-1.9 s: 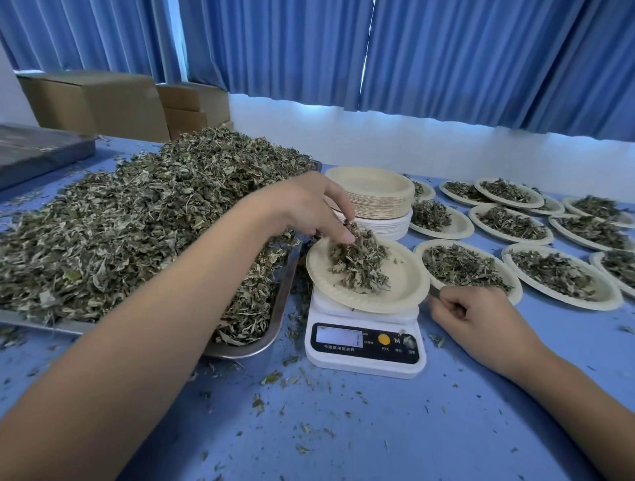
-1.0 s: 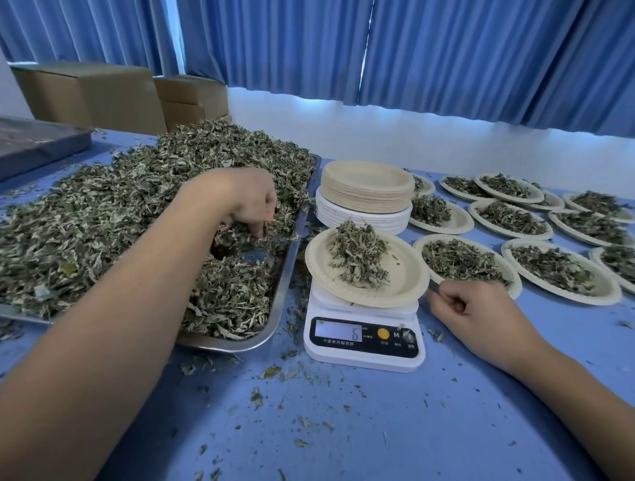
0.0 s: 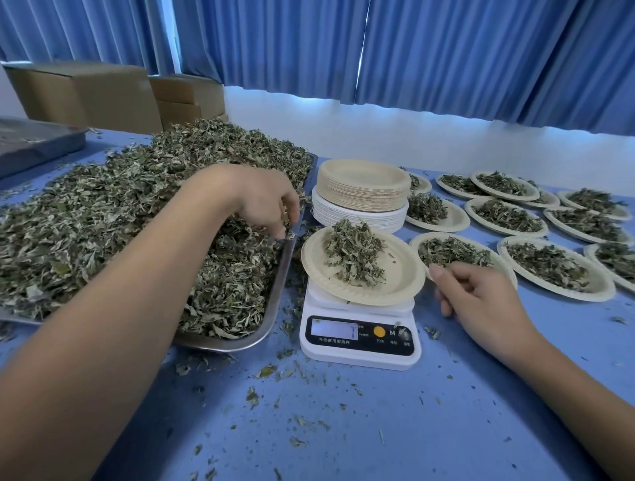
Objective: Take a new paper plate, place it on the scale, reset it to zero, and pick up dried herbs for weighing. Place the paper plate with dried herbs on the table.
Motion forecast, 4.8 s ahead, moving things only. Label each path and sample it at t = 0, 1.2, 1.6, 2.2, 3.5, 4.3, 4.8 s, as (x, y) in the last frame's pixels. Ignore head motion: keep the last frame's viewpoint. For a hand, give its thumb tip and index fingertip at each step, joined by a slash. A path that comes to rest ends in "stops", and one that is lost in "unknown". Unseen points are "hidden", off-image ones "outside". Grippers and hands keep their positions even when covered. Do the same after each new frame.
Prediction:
beige paper plate: (363, 264) (456, 151) (437, 174) hidden hidden (440, 178) (440, 178)
beige paper plate: (364, 176) (364, 176) (364, 176) (364, 176) (370, 164) (367, 257) (358, 265)
handful of dried herbs: (354, 252) (449, 146) (433, 172) hidden hidden hidden hidden
right hand: (433, 267)/(446, 303) (491, 142)/(505, 145) (469, 171)/(474, 166) (405, 147)/(404, 158) (379, 172)/(382, 178) (396, 303)/(387, 287) (425, 301)/(453, 312)

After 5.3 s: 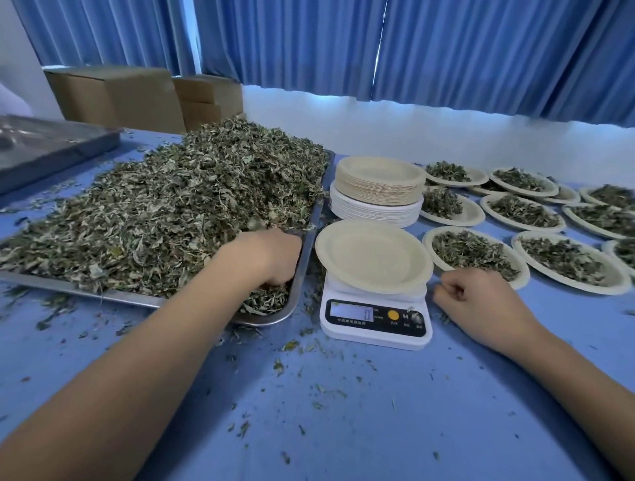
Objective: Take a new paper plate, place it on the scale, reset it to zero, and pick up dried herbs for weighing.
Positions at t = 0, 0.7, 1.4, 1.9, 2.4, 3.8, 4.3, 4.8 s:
handful of dried herbs: hidden (294, 198) (358, 247) (363, 249) stops
left hand: (279, 256)/(284, 255) (303, 178)/(299, 188) (330, 216)/(342, 211) (287, 251)/(276, 274) (299, 245)/(283, 252) (301, 230)/(301, 231) (277, 237)/(288, 235) (315, 231)/(314, 228)
right hand: (441, 292)/(470, 301) (438, 288)/(471, 304) (437, 287)/(471, 304) (436, 285)/(470, 302) (437, 287)/(471, 303) (435, 287)/(471, 305) (435, 286)/(474, 303) (440, 261)/(440, 276)

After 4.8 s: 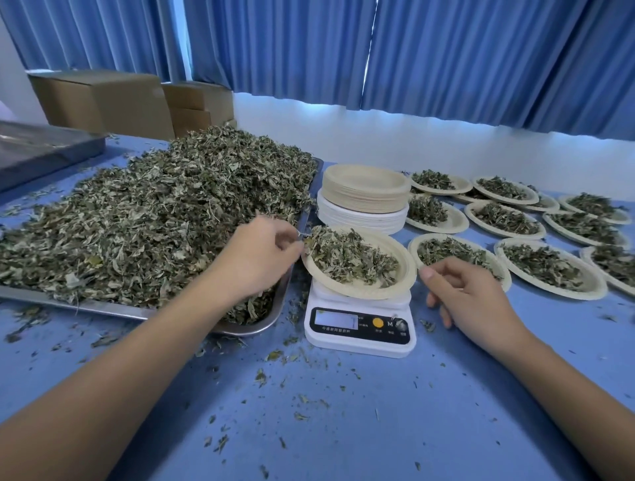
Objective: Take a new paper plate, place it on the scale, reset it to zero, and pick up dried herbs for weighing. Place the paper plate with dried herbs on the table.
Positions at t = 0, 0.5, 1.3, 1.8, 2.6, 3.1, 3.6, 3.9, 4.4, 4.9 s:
beige paper plate: (359, 262) (363, 263) (488, 215) (479, 212) (472, 211) stops
beige paper plate: (366, 181) (366, 181) (366, 181) (366, 181) (369, 177) (370, 178) (374, 175) (374, 175) (368, 250) (362, 268)
handful of dried herbs: (350, 257) (368, 257) (499, 209) (483, 208) hidden hidden hidden hidden hidden hidden
left hand: (300, 239)/(299, 235) (333, 258)/(326, 252) (476, 195)/(454, 183) (472, 177)/(449, 174) (365, 188)/(372, 189) (366, 188)/(368, 189) (372, 178)/(367, 182) (360, 181)/(367, 183) (348, 270)/(358, 262) (291, 225)/(300, 225)
right hand: (423, 268)/(424, 283) (412, 266)/(411, 273) (526, 219)/(523, 223) (517, 209)/(515, 206) (382, 188)/(374, 192) (379, 186)/(374, 193) (388, 181)/(388, 180) (392, 185)/(385, 176) (425, 229)/(413, 239) (441, 280)/(461, 302)

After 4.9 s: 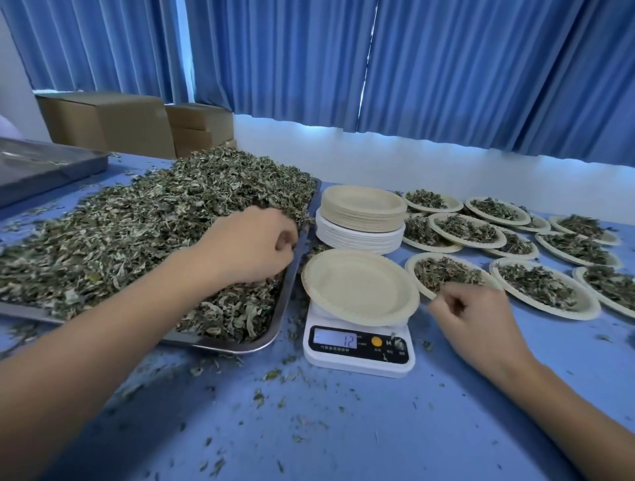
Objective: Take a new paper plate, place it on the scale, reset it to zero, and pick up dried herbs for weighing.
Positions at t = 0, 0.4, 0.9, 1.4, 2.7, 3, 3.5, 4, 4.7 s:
beige paper plate: (361, 287) (361, 287) (361, 287) (361, 287) (361, 287) (361, 287) (360, 287) (423, 254) (562, 238)
handful of dried herbs: hidden hidden hidden (256, 220) (359, 282) (359, 282) (358, 283) (417, 251) (556, 236)
left hand: (291, 243)/(299, 243) (271, 296)/(272, 283) (269, 239)/(259, 246) (264, 210)/(253, 219) (269, 282)/(273, 292) (270, 293)/(279, 283) (316, 264)/(304, 277) (374, 243)/(370, 237) (534, 227)/(524, 234)
right hand: (438, 299)/(459, 320) (429, 320)/(451, 333) (428, 321)/(452, 332) (426, 319)/(453, 329) (426, 318)/(450, 334) (426, 319)/(451, 333) (417, 283)/(422, 317) (465, 263)/(481, 273) (594, 255)/(594, 256)

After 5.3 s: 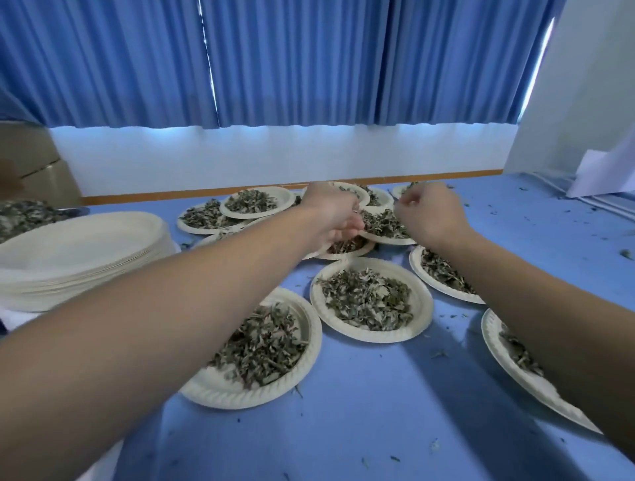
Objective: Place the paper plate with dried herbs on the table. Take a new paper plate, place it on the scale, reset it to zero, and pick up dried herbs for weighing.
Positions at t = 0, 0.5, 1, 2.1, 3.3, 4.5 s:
beige paper plate: (74, 248) (74, 248) (67, 242) (55, 224) (7, 439) (7, 439)
left hand: (351, 207)/(351, 209) (128, 203)/(120, 216) (18, 275)/(32, 273) outside outside outside
right hand: (405, 206)/(403, 219) (139, 220)/(141, 223) (40, 273)/(74, 279) (16, 253)/(44, 250) (136, 430)/outside (153, 456)/outside

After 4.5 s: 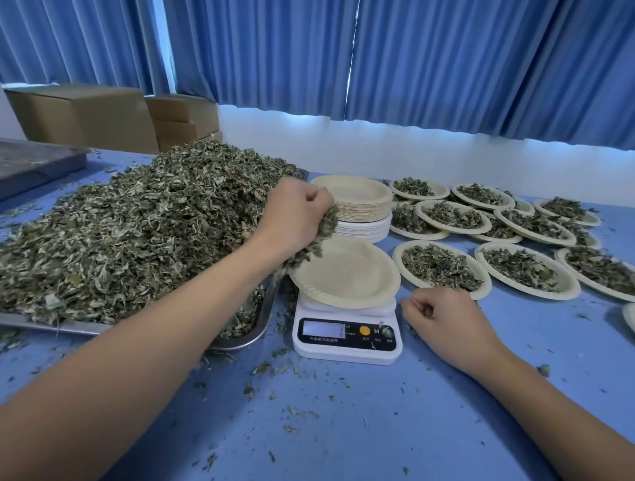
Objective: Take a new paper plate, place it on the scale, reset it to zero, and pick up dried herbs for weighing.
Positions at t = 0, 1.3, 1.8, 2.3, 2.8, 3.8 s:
handful of dried herbs: (316, 234) (343, 266) stops
left hand: (323, 187)/(309, 216) (259, 268)/(255, 240) (264, 261)/(269, 256) (343, 265)/(347, 251) (255, 250)/(239, 228) (259, 255)/(264, 244)

